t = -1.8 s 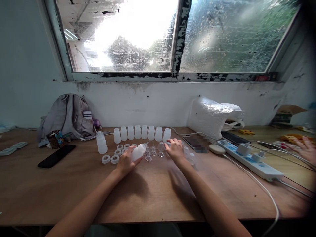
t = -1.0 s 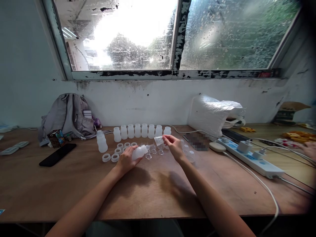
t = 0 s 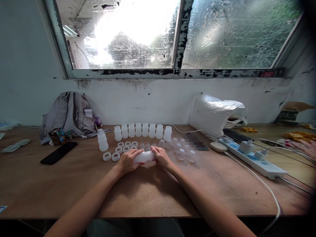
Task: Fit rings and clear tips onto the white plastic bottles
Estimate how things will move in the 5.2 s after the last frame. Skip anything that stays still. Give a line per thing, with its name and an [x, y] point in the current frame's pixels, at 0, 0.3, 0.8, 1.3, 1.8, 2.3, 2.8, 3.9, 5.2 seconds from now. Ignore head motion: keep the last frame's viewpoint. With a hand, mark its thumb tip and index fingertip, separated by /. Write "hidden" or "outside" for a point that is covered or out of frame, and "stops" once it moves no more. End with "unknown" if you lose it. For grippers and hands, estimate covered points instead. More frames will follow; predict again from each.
white plastic bottle with ring and tip: [142, 157] [143, 160] [145, 163] [138, 148] [140, 153] [123, 135] [112, 137] stops
clear dome cap: [151, 155] [152, 158] [153, 160] [140, 139] [139, 142] [123, 124] [111, 128] stops
white screw ring: hidden hidden [134, 150] [134, 150] [134, 150] [134, 150] [134, 150] [134, 150] [145, 155]
left hand: [144, 163]/[144, 150] [144, 167]/[145, 152] [147, 169]/[147, 155] [142, 156]/[137, 144] [139, 145]/[135, 135] [127, 125]/[122, 123] [116, 127]/[109, 126] [113, 126]/[109, 122] [147, 158]/[146, 153]

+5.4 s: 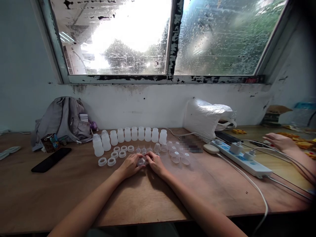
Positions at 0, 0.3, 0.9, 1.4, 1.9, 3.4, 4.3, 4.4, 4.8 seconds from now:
white screw ring: [141, 162] [141, 162] [141, 163] [143, 160] [143, 161] [137, 157] [140, 153] stops
left hand: [144, 166]/[143, 158] [145, 169]/[144, 159] [140, 156]/[141, 157] [144, 159]/[144, 155] [141, 168]/[145, 157] [137, 152]/[139, 155] [130, 142]/[130, 144] [125, 134]/[124, 135] [115, 131]/[114, 132]

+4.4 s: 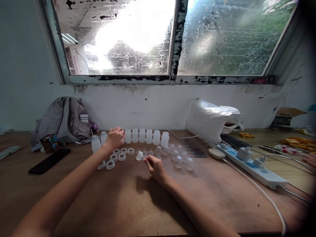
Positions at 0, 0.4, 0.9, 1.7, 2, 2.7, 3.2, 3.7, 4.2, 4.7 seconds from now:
white plastic bottle: [113, 140] [114, 141] [130, 146] [136, 160] [136, 159] [136, 161] [135, 168] [138, 170] [141, 167] [132, 158]
white screw ring: [140, 156] [140, 157] [145, 151] [143, 153] [144, 157] [142, 161] [143, 158] [144, 157] [140, 155] [138, 153]
clear silicone tip: [143, 157] [143, 158] [148, 153] [147, 153] [148, 156] [146, 159] [146, 154] [148, 152] [145, 151] [141, 150]
left hand: [125, 136]/[124, 136] [115, 133]/[114, 133] [127, 137]/[129, 136] [141, 163]/[138, 151] [137, 165]/[136, 154] [136, 165]/[137, 156] [141, 164]/[142, 159] [141, 161]/[145, 163] [148, 170]/[147, 162] [136, 161]/[133, 150]
right hand: [145, 160]/[144, 163] [146, 161]/[145, 163] [150, 155]/[148, 157] [150, 153]/[148, 153] [149, 155]/[148, 155] [147, 157]/[151, 164] [148, 156]/[144, 152] [148, 156]/[143, 155] [144, 155]/[142, 158] [153, 143]/[154, 143]

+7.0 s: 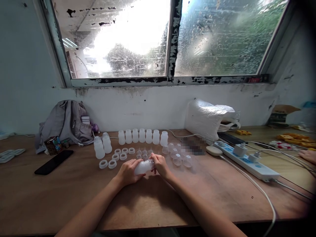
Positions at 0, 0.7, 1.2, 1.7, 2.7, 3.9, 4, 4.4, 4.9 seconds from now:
white plastic bottle: [142, 168] [145, 170] [141, 157] [144, 159] [118, 137] [114, 140] stops
white screw ring: [149, 165] [150, 165] [142, 147] [143, 150] hidden hidden hidden [112, 134] [112, 134]
white screw ring: [112, 164] [112, 164] [112, 164] [112, 164] [112, 164] [112, 164] [112, 164] [113, 164] [132, 168]
clear dome cap: [151, 164] [152, 164] [142, 144] [143, 147] [117, 128] hidden hidden [112, 132] [112, 132]
left hand: [145, 175]/[144, 161] [146, 174]/[145, 161] [142, 162]/[140, 148] [147, 167]/[143, 155] [122, 127]/[116, 127] [116, 130]/[112, 128] [117, 130]/[114, 126] [119, 157]/[115, 158] [133, 168]/[131, 168]
right hand: [151, 153]/[149, 161] [153, 154]/[150, 162] [152, 147]/[147, 147] [149, 153]/[144, 151] [154, 150]/[151, 153] [152, 152]/[150, 155] [153, 152]/[150, 155] [156, 155]/[153, 153] [159, 155]/[158, 150]

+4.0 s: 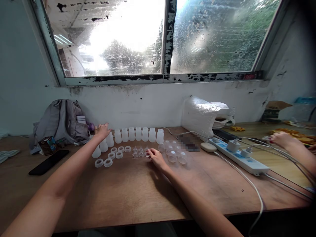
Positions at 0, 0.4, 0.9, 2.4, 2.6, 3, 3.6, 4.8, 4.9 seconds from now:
white screw ring: [108, 162] [109, 163] [127, 166] [136, 166] [137, 165] [137, 162] [138, 162] [133, 159] [134, 159]
clear silicone tip: hidden [152, 154] [155, 154] [141, 161] [140, 160] [139, 159] [140, 160] [136, 157] [137, 158]
left hand: [112, 129]/[109, 125] [114, 156]/[110, 157] [128, 166]/[127, 166] [140, 169]/[140, 160] [137, 160]/[137, 161] [136, 156]/[138, 156] [137, 169]/[142, 157] [132, 160]/[134, 156] [132, 160]/[134, 157]
right hand: [148, 150]/[146, 152] [151, 152]/[148, 151] [154, 153]/[153, 148] [145, 164]/[138, 156] [144, 166]/[137, 156] [141, 162]/[138, 157] [142, 160]/[142, 158] [138, 159]/[138, 153] [139, 157]/[139, 152]

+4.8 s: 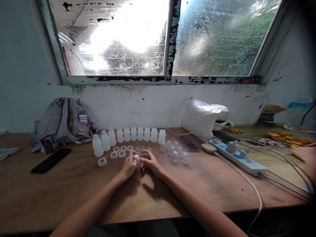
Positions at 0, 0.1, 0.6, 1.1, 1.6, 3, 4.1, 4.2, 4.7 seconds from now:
white plastic bottle: [120, 136] [120, 136] [120, 136] [120, 136] [121, 136] [138, 157] stops
white screw ring: [137, 159] [137, 158] [137, 158] [145, 152] [149, 149] [146, 150] [148, 152] stops
clear silicone tip: [140, 157] [140, 157] [141, 158] [149, 152] [153, 150] [150, 151] stops
left hand: [136, 160]/[137, 156] [136, 160]/[137, 156] [136, 154]/[137, 154] [140, 153]/[138, 150] [124, 134]/[120, 131] [143, 162]/[139, 152] [137, 159]/[135, 152] stops
right hand: [142, 159]/[142, 153] [143, 157]/[142, 151] [142, 158]/[143, 160] [150, 151]/[151, 154] [153, 149]/[155, 152] [151, 151]/[152, 150] [154, 150]/[154, 150] [153, 150]/[153, 150] [152, 150]/[153, 152]

